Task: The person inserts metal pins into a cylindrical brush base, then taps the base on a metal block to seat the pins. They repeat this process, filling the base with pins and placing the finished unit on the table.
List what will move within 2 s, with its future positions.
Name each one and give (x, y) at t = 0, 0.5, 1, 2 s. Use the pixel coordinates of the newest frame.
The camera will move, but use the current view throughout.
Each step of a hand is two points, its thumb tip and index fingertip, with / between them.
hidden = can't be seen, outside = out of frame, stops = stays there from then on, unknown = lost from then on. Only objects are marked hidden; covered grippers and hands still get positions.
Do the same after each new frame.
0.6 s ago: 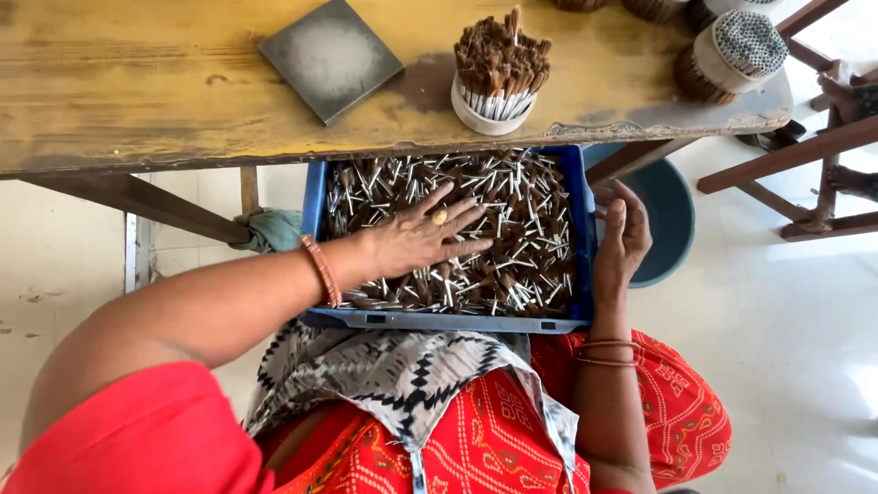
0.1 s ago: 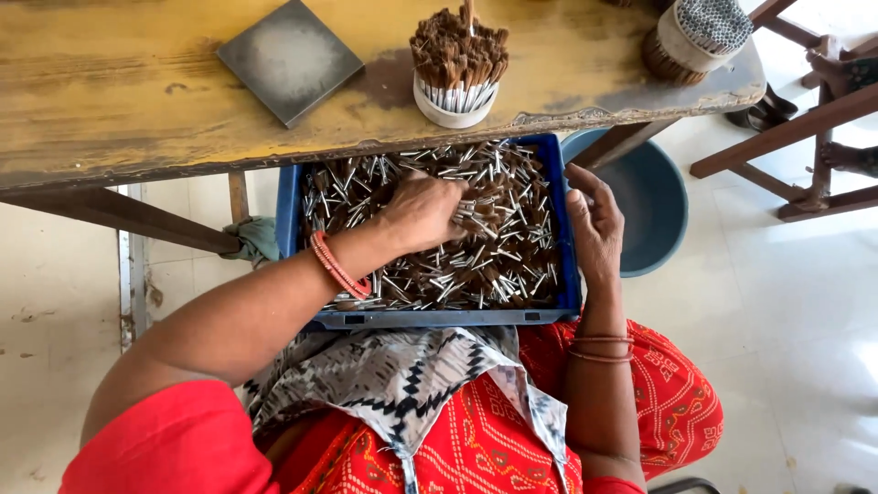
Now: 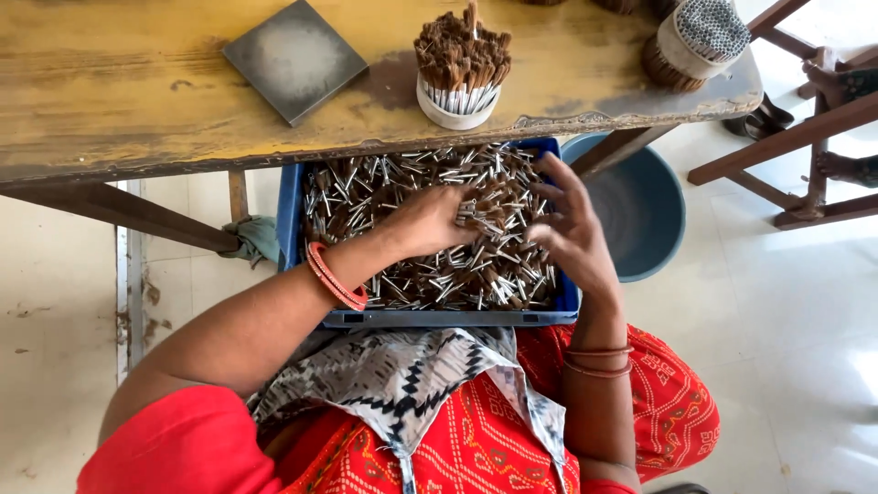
handful of brown bristle tufts with metal pins: (479, 211) (456, 216) (481, 207) (460, 207)
left hand: (471, 235)/(466, 207) (468, 187)/(478, 204) (486, 229)/(484, 208) (481, 202)/(483, 201)
right hand: (537, 210)/(549, 163) (467, 220)/(466, 202) (498, 208)/(497, 196) (470, 226)/(472, 213)

